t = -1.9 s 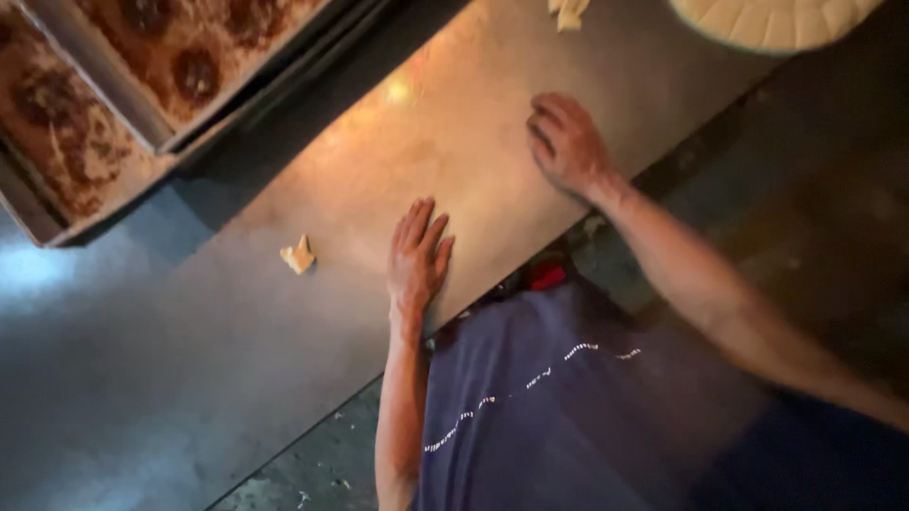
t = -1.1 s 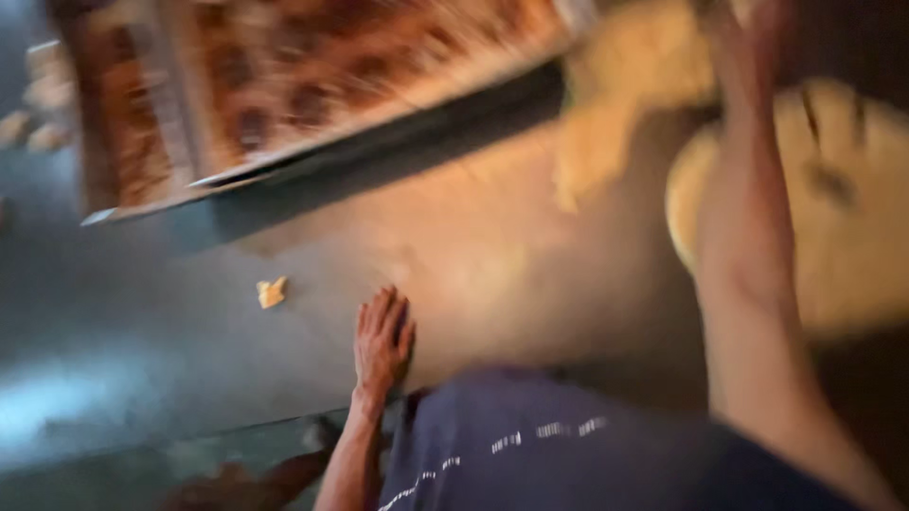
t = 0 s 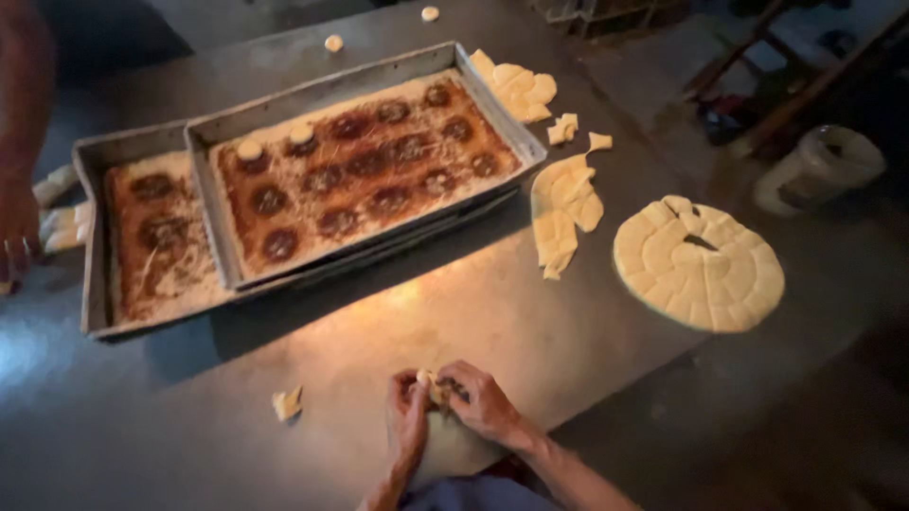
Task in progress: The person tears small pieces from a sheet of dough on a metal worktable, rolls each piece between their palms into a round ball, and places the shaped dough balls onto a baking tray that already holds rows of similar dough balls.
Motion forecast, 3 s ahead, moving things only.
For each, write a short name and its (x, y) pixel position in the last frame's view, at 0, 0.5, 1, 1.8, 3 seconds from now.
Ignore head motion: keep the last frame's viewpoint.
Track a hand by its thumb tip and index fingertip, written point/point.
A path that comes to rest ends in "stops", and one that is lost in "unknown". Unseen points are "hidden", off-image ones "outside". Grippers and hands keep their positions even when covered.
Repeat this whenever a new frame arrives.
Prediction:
small dough scrap: (287, 405) (287, 405) (287, 405) (314, 408) (325, 404)
small dough ball: (425, 378) (306, 400) hidden hidden hidden
dough ball: (442, 390) (363, 462) (410, 404) hidden hidden
left hand: (422, 376)/(421, 370) (325, 402)/(324, 407) (235, 488)/(219, 498) (339, 395)/(330, 380) (323, 453)/(323, 434)
right hand: (444, 394)/(439, 381) (388, 471)/(366, 450) (399, 411)/(408, 401) (334, 393)/(336, 385) (429, 407)/(434, 400)

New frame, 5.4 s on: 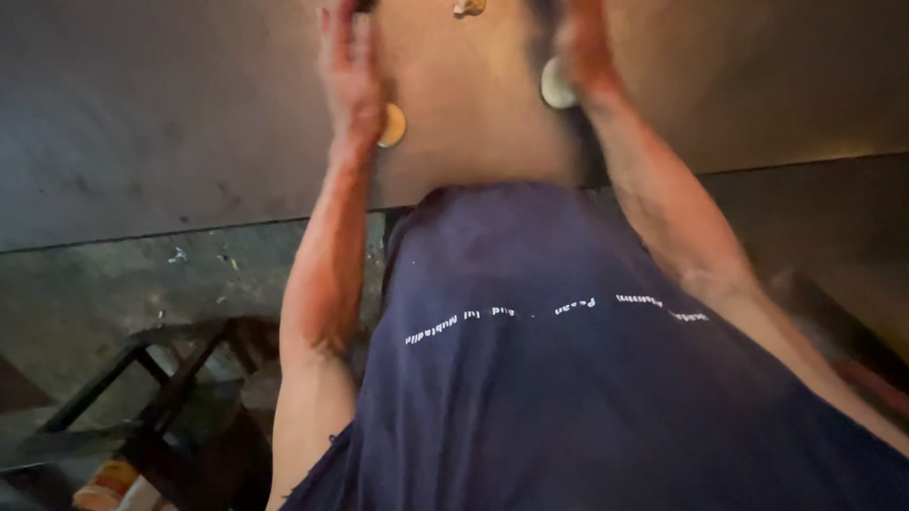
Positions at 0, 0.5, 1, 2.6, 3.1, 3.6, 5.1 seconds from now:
small dough ball: (389, 125) hidden hidden outside stops
left hand: (376, 21)/outside (439, 29)/(428, 13) outside (427, 68)/(385, 35) (437, 63)/(396, 33) (423, 72)/(379, 40) (477, 72)/(481, 76)

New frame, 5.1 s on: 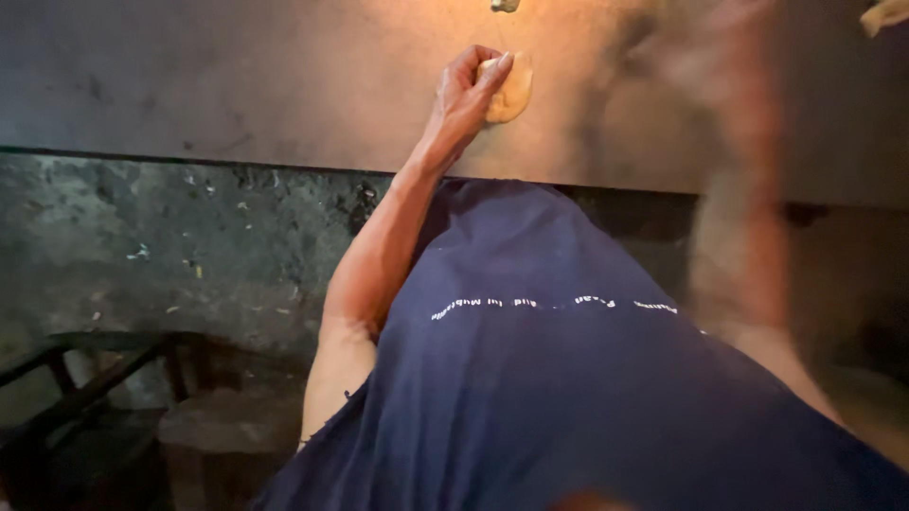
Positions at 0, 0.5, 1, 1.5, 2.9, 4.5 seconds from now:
dough ball: (506, 87) (490, 52) hidden hidden outside hidden
dough ball: hidden (534, 115) (604, 40) (547, 4) hidden hidden
left hand: (512, 57)/(512, 68) (507, 23)/(500, 43) (478, 47)/(459, 41) outside outside (423, 89)/(433, 64)
right hand: (590, 67)/outside (531, 123)/(537, 104) (572, 45)/(598, 28) (529, 5)/outside outside (573, 112)/(585, 104)

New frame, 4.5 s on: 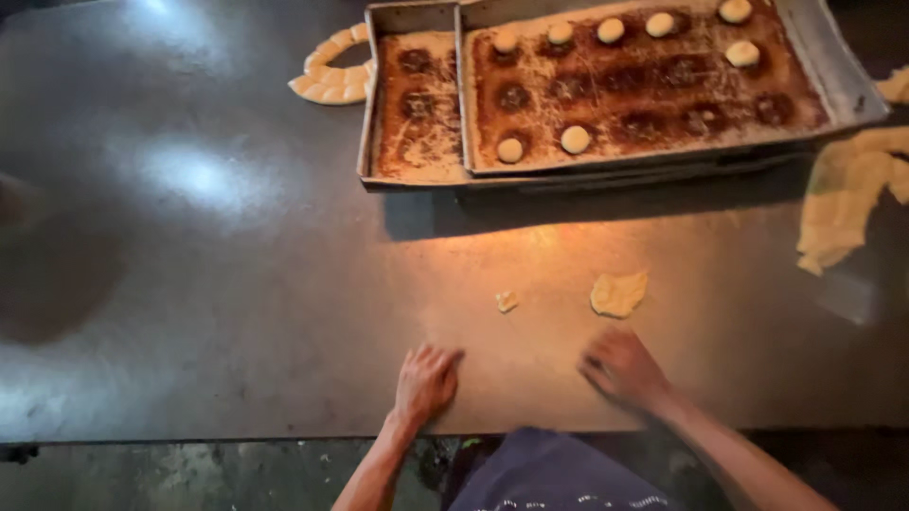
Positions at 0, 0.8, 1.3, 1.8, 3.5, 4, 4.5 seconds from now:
left hand: (458, 366)/(463, 350) (476, 383)/(480, 364) (490, 347)/(478, 332) (496, 342)/(468, 310) (516, 401)/(490, 364) (508, 412)/(485, 373) (512, 402)/(492, 364)
right hand: (576, 368)/(583, 360) (599, 378)/(601, 368) unknown

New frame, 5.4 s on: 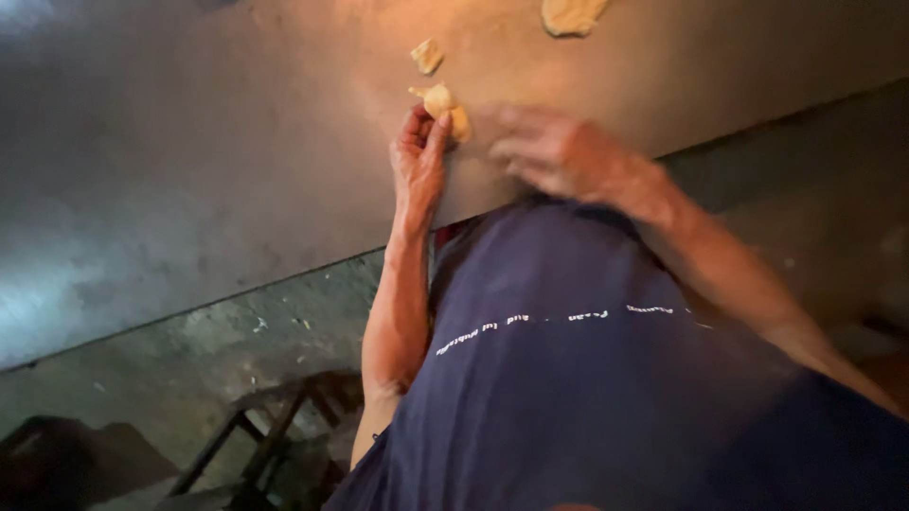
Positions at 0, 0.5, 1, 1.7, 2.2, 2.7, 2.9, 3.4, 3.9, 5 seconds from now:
flat dough piece: (571, 14) (571, 17) (530, 52) hidden hidden hidden hidden hidden hidden hidden
dough ball: (445, 109) (515, 81) hidden hidden (442, 118) hidden hidden hidden hidden hidden
dough ball: hidden hidden hidden hidden (487, 148) (575, 59) (613, 21) (629, 41) hidden hidden
left hand: (447, 115)/(449, 104) (523, 97)/(506, 60) (517, 54)/(498, 29) (428, 97)/(440, 99) (450, 88)/(439, 87) (432, 107)/(402, 77) (460, 76)/(443, 64) (505, 88)/(491, 82) (486, 88)/(480, 72) (434, 113)/(430, 86)
right hand: (524, 162)/(507, 141) (582, 9)/outside (539, 70)/(547, 20) (480, 158)/(452, 128) (487, 157)/(465, 149) unknown

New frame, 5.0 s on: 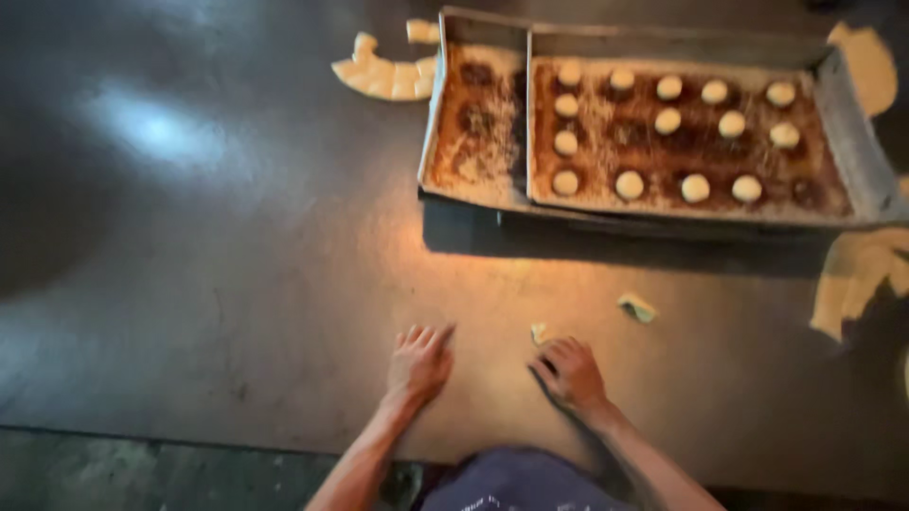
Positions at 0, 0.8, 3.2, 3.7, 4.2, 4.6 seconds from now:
dough ball: hidden hidden (554, 248) (554, 156) (601, 157) (601, 157)
left hand: (444, 362)/(450, 343) (431, 358)/(435, 341) (522, 254)/(514, 246) (534, 168)/(526, 137) (477, 388)/(481, 359) (483, 395)/(478, 370)
right hand: (540, 375)/(553, 373) (576, 363)/(584, 359) unknown

